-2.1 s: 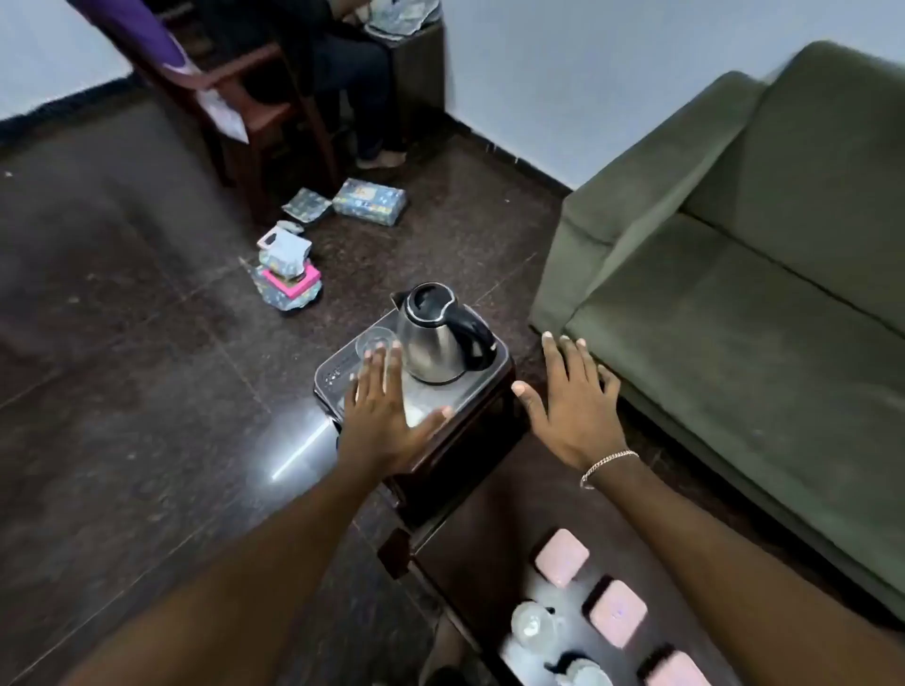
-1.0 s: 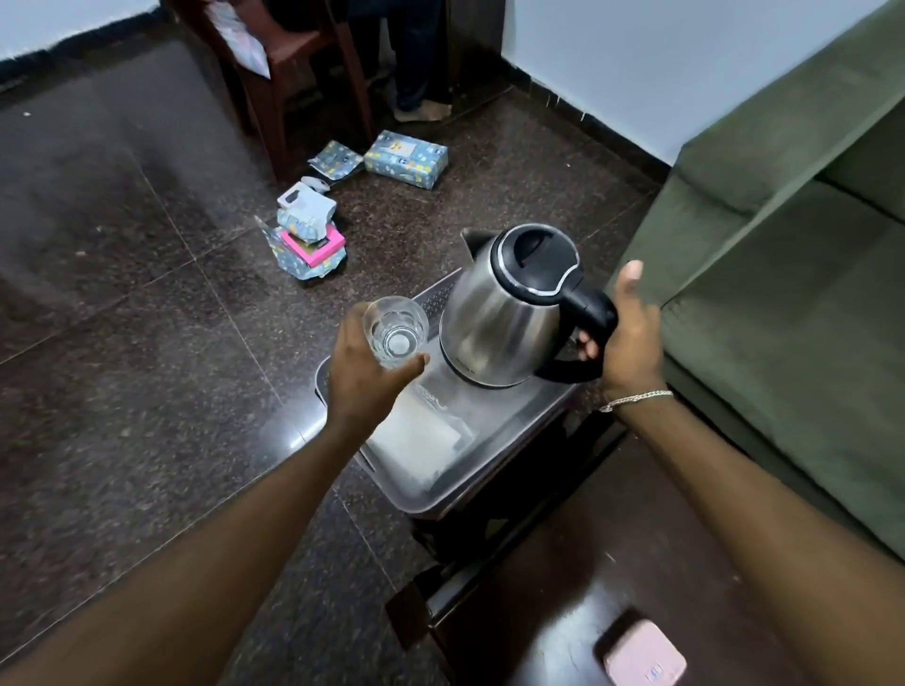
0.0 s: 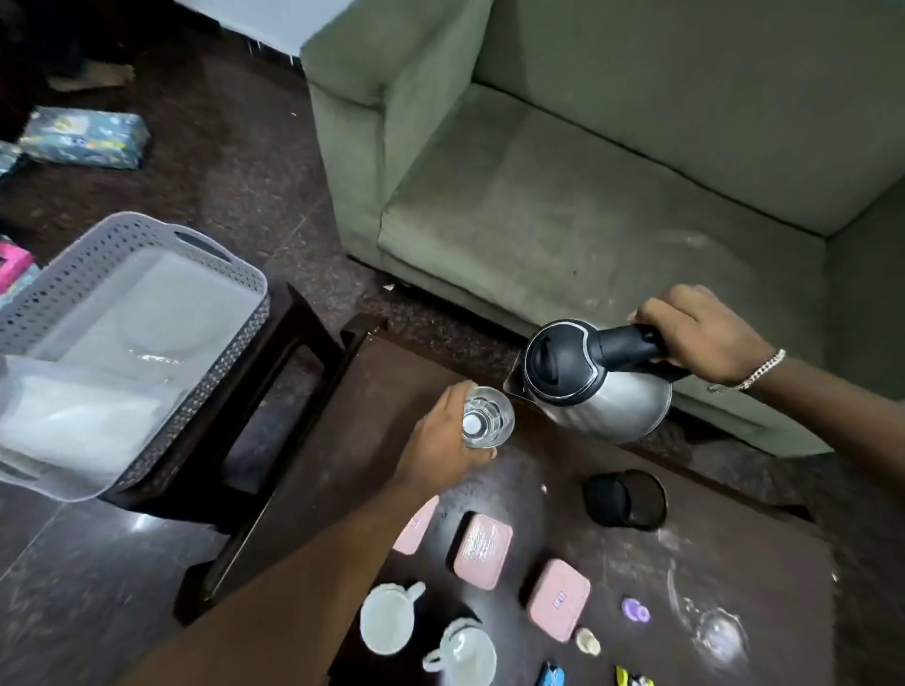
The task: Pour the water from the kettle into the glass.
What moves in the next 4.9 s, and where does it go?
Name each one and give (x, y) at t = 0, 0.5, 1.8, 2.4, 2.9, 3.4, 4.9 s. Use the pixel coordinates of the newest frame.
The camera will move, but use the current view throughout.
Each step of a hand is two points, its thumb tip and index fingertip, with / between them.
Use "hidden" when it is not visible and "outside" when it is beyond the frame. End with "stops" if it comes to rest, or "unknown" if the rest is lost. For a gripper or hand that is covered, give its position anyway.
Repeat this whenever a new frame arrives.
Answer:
steel electric kettle: (594, 379) (610, 424) (625, 435) (624, 432) (619, 431) (622, 413) (102, 263)
clear drinking glass: (484, 419) (492, 441) (493, 444) (490, 444) stops
left hand: (498, 455)/(483, 394) (501, 477)/(491, 417) (500, 482)/(486, 423) (492, 481)/(482, 426) (493, 482)/(477, 421) (490, 483)/(461, 390) (93, 395)/(78, 356)
right hand: (634, 306)/(655, 345) (625, 352)/(644, 379) (599, 354)/(641, 374) (597, 355)/(638, 374) (592, 354)/(636, 376) (640, 338)/(673, 367) (153, 194)/(161, 235)

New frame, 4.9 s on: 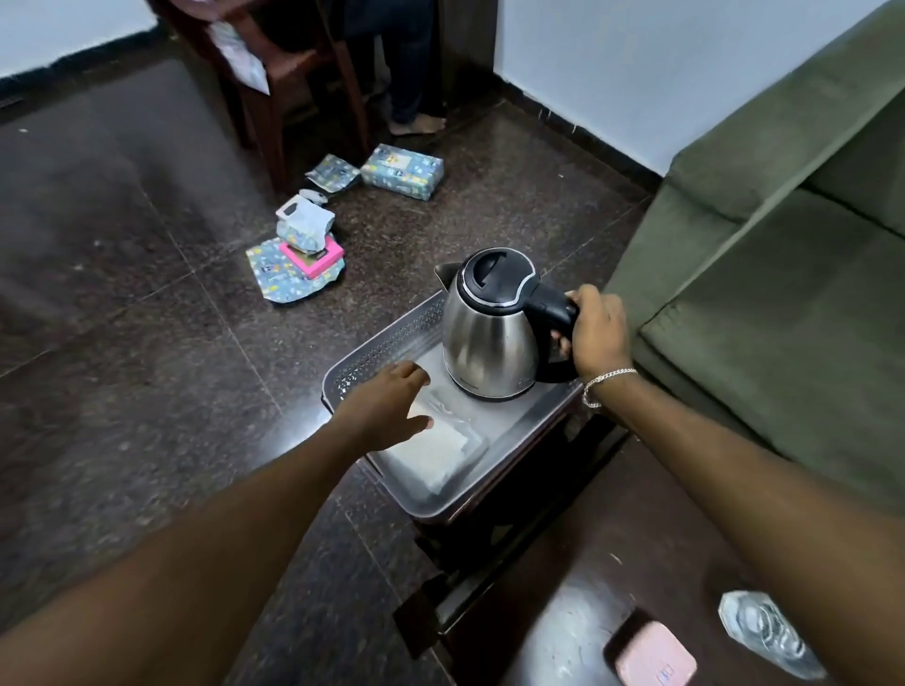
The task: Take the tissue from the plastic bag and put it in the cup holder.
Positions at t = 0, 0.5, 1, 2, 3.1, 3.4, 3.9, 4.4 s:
steel electric kettle: (495, 325) (490, 336) (489, 343) stops
clear plastic bag with blue zip: (434, 448) (434, 448) (426, 444) outside outside outside outside outside
white tissue: (430, 451) (430, 451) (423, 445) outside outside hidden hidden hidden
left hand: (432, 420)/(427, 381) (407, 434)/(426, 386) (416, 420)/(424, 392) (809, 512)/(864, 565) outside outside outside outside
right hand: (576, 289)/(555, 319) (569, 306)/(556, 337) (617, 335)/(603, 350) outside outside outside outside outside

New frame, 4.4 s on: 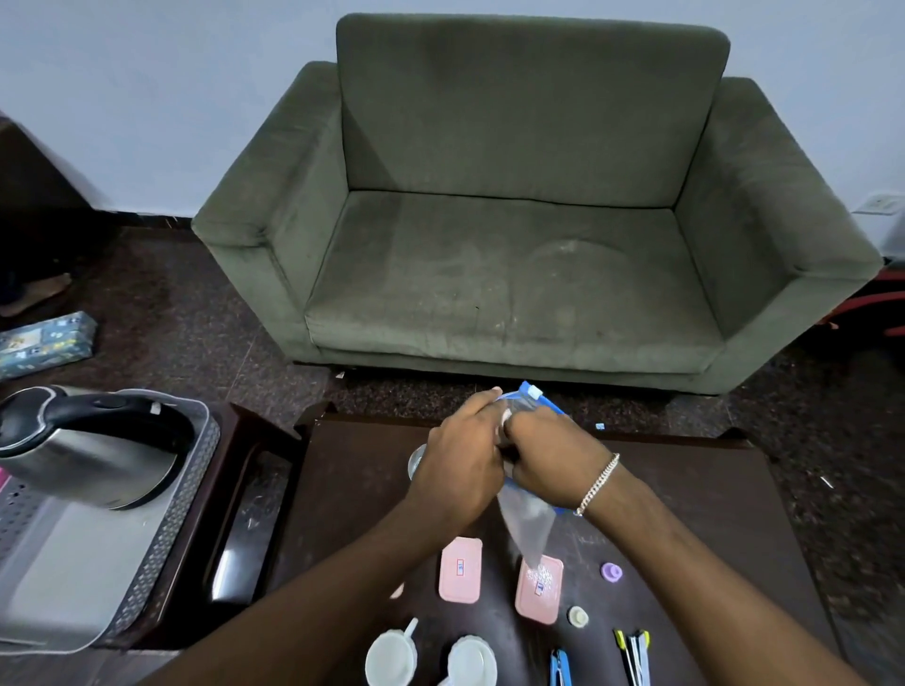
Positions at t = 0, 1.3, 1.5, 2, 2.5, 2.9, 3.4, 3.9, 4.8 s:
clear plastic bag with blue zip: (526, 488) (482, 478) (479, 480) (486, 477) (491, 455) (504, 420) (509, 422) (495, 418) (345, 443)
white tissue: hidden (605, 469) (608, 471) (574, 465) (578, 471) stops
left hand: (485, 447)/(512, 403) (444, 459)/(465, 415) (442, 462)/(463, 419) (448, 458)/(466, 416) (457, 439)/(452, 410) (445, 367)/(404, 330) (463, 433)/(454, 417) (456, 425)/(456, 381) (279, 434)/(290, 425)
right hand: (504, 447)/(500, 441) (597, 478)/(609, 475) (594, 485)/(605, 473) (579, 476)/(588, 474) (509, 525)/(543, 485) (547, 420)/(546, 431) (550, 409)/(558, 408) (539, 427)/(536, 384) (393, 399)/(379, 396)

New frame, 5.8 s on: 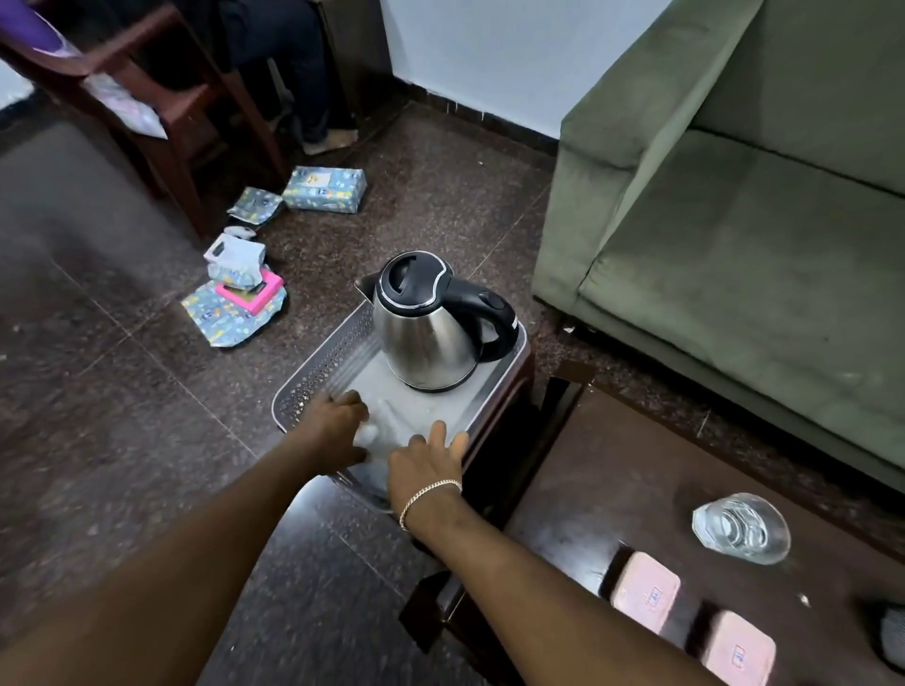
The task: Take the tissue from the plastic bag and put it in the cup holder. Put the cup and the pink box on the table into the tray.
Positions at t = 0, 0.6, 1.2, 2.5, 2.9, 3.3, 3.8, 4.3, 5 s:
clear plastic bag with blue zip: (382, 446) (398, 457) (382, 457) stops
white cup: outside outside outside outside (636, 677) (497, 500) (337, 376) (353, 369) (368, 363)
white cup: outside outside outside outside outside (602, 542) (418, 397) (392, 399) (437, 401)
left hand: (369, 460)/(365, 421) (397, 445)/(387, 407) (632, 574)/(626, 483) outside outside/(656, 642) (493, 542)/(515, 459) (343, 406)/(339, 352) (351, 393)/(358, 348) (363, 387)/(370, 333)
right hand: (409, 462)/(402, 463) (425, 448)/(427, 444) (653, 544)/(656, 507) outside outside (596, 579)/(613, 502) (412, 425)/(430, 373) (386, 426)/(407, 383) (435, 426)/(456, 396)

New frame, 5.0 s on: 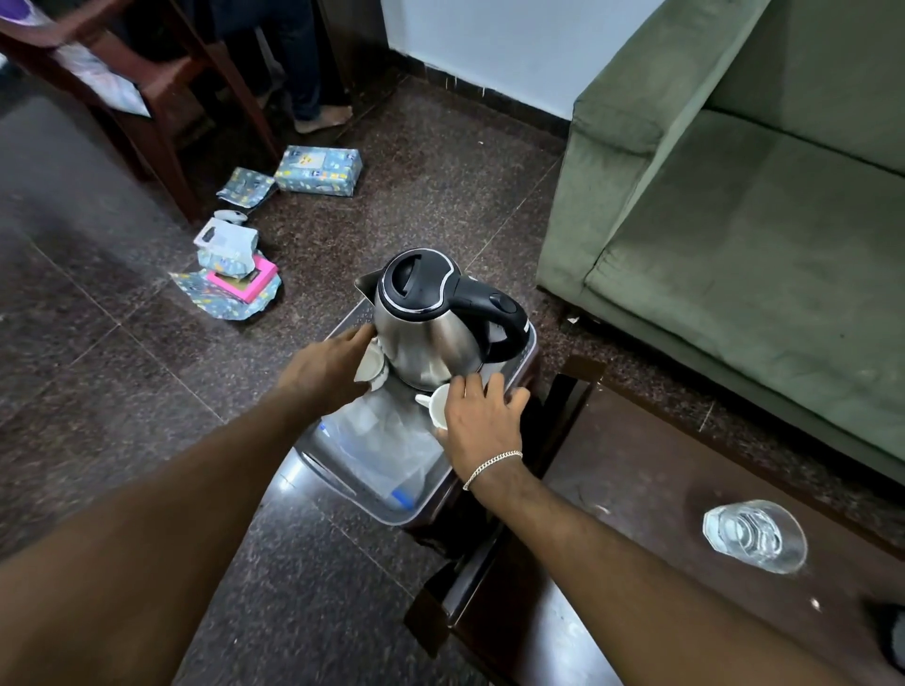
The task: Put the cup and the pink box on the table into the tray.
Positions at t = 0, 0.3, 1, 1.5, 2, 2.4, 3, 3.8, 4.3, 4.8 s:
pink box: (652, 603) (652, 603) (652, 603) (664, 607) (603, 538) (370, 443) stops
pink box: (757, 668) (757, 668) (757, 668) (743, 660) (658, 613) (430, 465) (415, 460) stops
left hand: (365, 390)/(371, 333) (376, 404)/(357, 333) (618, 603)/(617, 496) (640, 643)/(684, 567) (576, 578)/(627, 497) (342, 477)/(388, 400) (343, 461)/(390, 419) (446, 489)/(461, 413) outside/(761, 580) outside
right hand: (441, 432)/(463, 401) (438, 436)/(469, 391) (642, 577)/(681, 512) outside/(756, 633) outside/(668, 586) (419, 530)/(439, 460) (412, 499)/(421, 459) (481, 518)/(497, 463) outside/(788, 613) outside

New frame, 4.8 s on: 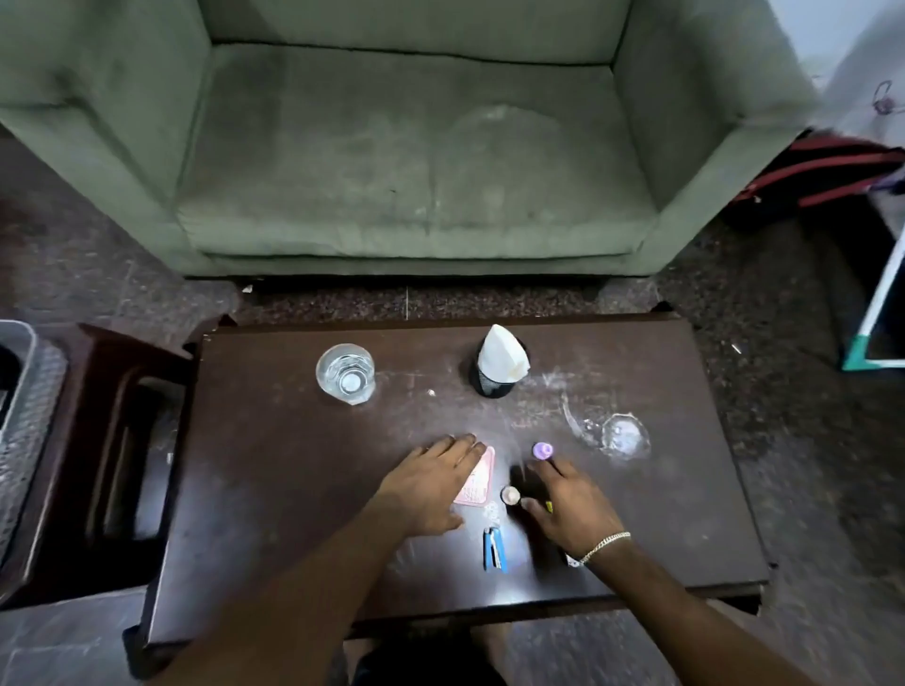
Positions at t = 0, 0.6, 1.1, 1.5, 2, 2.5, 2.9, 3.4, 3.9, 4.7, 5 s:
pink box: (475, 477) (455, 476) (409, 477) (394, 476) (122, 476) outside outside outside outside outside outside
small cream bottle: (511, 495) (510, 491) (530, 467) (508, 469) (209, 431) outside outside outside outside outside outside
small purple bottle: (543, 450) (543, 450) (544, 447) hidden hidden hidden hidden hidden hidden outside outside
left hand: (461, 518)/(481, 440) (443, 505)/(464, 433) (397, 507)/(415, 433) (384, 507)/(398, 430) (110, 530)/(104, 422) outside outside outside outside (116, 503)/(104, 390) (336, 494)/(324, 389)
right hand: (525, 503)/(531, 468) (512, 498)/(505, 483) (534, 475)/(536, 458) (511, 471)/(503, 449) (224, 440)/(209, 427) outside outside outside outside (158, 482)/(169, 384) (349, 471)/(368, 386)

